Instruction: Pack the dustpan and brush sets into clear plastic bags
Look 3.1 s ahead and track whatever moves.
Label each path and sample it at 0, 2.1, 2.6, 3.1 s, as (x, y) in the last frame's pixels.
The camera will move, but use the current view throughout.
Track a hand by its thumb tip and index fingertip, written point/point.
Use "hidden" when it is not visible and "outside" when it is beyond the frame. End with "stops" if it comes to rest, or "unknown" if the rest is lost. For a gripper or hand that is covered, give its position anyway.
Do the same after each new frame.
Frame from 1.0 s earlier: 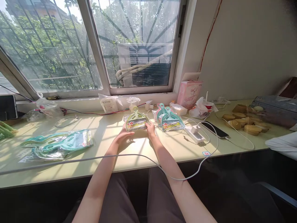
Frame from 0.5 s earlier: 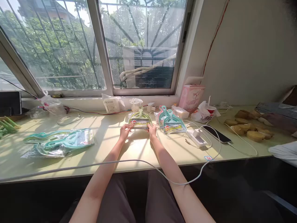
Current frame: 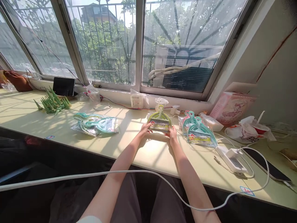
bagged green dustpan and brush set: (160, 121) (165, 126) (166, 125) (171, 124)
teal dustpan: (100, 125) (102, 127) (101, 124) (106, 125)
teal hand brush: (103, 125) (104, 126) (104, 123) (109, 126)
clear plastic bag: (106, 125) (108, 126) (108, 124) (112, 127)
left hand: (153, 123)/(151, 124) (131, 122)/(126, 119) (109, 129)/(99, 128) (109, 129)/(96, 124)
right hand: (166, 126)/(167, 125) (159, 130)/(160, 134) (162, 129)/(159, 129) (159, 131)/(159, 126)

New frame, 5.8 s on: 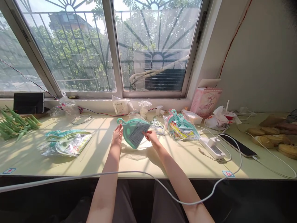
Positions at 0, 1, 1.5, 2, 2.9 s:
teal dustpan: (132, 133) (140, 133) (145, 126) (140, 124) (126, 135)
teal hand brush: (135, 133) (143, 132) (146, 127) (143, 122) (168, 151)
clear plastic bag: (130, 131) (113, 125) (77, 134) stops
left hand: (123, 123)/(121, 125) (109, 122)/(108, 126) (128, 119)/(130, 121) (139, 128)/(138, 123) (120, 127)/(119, 130)
right hand: (139, 130)/(145, 133) (147, 129)/(153, 131) (150, 125)/(155, 129) (142, 130)/(144, 123) (165, 141)/(169, 143)

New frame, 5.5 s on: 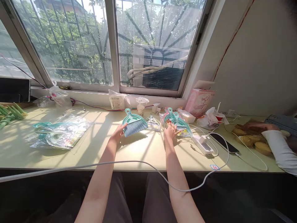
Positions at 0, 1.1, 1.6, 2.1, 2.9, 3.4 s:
teal dustpan: (134, 123) (135, 121) (138, 123) (140, 122) (135, 126) (143, 122)
teal hand brush: (135, 124) (135, 121) (138, 123) (141, 122) (135, 126) (143, 122)
clear plastic bag: (72, 126) (72, 126) (72, 126) (72, 126) (93, 128) (107, 134)
yellow printed label card: (171, 125) (139, 127) (140, 128) (144, 126) (140, 128) (147, 124)
left hand: (131, 123)/(130, 122) (136, 126)/(134, 119) (137, 129)/(136, 119) (127, 121)/(122, 116) (112, 126)/(109, 128) (102, 129)/(105, 128)
right hand: (165, 126)/(167, 122) (137, 132)/(132, 130) (145, 124)/(150, 120) (142, 125)/(142, 125) (140, 130)/(139, 129) (144, 126)/(146, 123)

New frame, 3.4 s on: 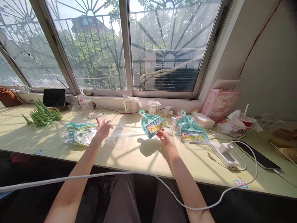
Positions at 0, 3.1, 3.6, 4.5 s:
teal dustpan: (154, 125) (158, 118) (155, 119) (161, 119)
teal hand brush: (154, 125) (158, 118) (155, 119) (161, 119)
clear plastic bag: (120, 135) (154, 114) (156, 117) (162, 120)
yellow printed label card: (157, 127) (162, 125) (159, 125) (163, 124)
right hand: (155, 129)/(157, 126) (156, 126)/(159, 126) (155, 126)/(158, 127) (160, 126)/(163, 123)

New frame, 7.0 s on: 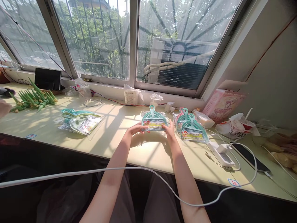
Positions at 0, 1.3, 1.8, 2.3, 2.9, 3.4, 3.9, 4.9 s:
teal dustpan: (154, 120) (165, 114) (161, 120) (169, 121) stops
teal hand brush: (154, 120) (164, 116) (163, 121) stops
clear plastic bag: (154, 121) (165, 115) (160, 121) (169, 122) stops
yellow printed label card: (153, 125) (162, 122) (163, 126) (166, 127) (166, 127) hidden hidden hidden
green dustpan: (84, 123) (84, 123) (84, 123) (84, 123) (76, 121) (148, 111) (134, 111) (146, 121)
green brush with gray bristles: (85, 124) (85, 124) (85, 124) (85, 124) (78, 122) (148, 112) (136, 112) (148, 123)
clear plastic bag: (88, 125) (88, 125) (88, 125) (88, 125) (83, 124) (149, 113) (135, 112) (141, 118)
yellow printed label card: (92, 126) (92, 126) (92, 126) (92, 126) (86, 125) (151, 118) (167, 117) (210, 137)
left hand: (152, 128)/(152, 125) (153, 123)/(152, 122) (150, 119)/(152, 122) unknown
right hand: (161, 123)/(162, 119) (170, 122)/(174, 121) (173, 126)/(175, 120) (154, 127)/(148, 126) (152, 128)/(148, 130) (151, 119)/(154, 123) (167, 117)/(168, 118) unknown

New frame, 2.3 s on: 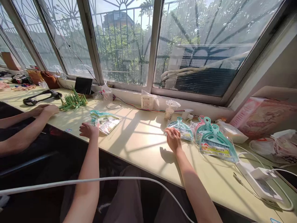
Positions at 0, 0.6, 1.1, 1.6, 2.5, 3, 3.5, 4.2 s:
green dustpan: (107, 123) (101, 121) (164, 117) (150, 116) (162, 127) (160, 136) (175, 122) (166, 123)
green brush with gray bristles: (108, 124) (102, 122) (164, 118) (152, 117) (163, 129) (163, 136) (175, 124) (170, 122)
clear plastic bag: (109, 125) (106, 124) (165, 119) (151, 117) (157, 123) (151, 127) (124, 104) (113, 116)
yellow printed label card: (111, 126) (108, 125) (167, 124) (184, 125) (240, 154) stops
right hand: (169, 134)/(163, 132) (167, 135)/(163, 136) (167, 125)/(169, 129) (185, 125)/(185, 126) unknown

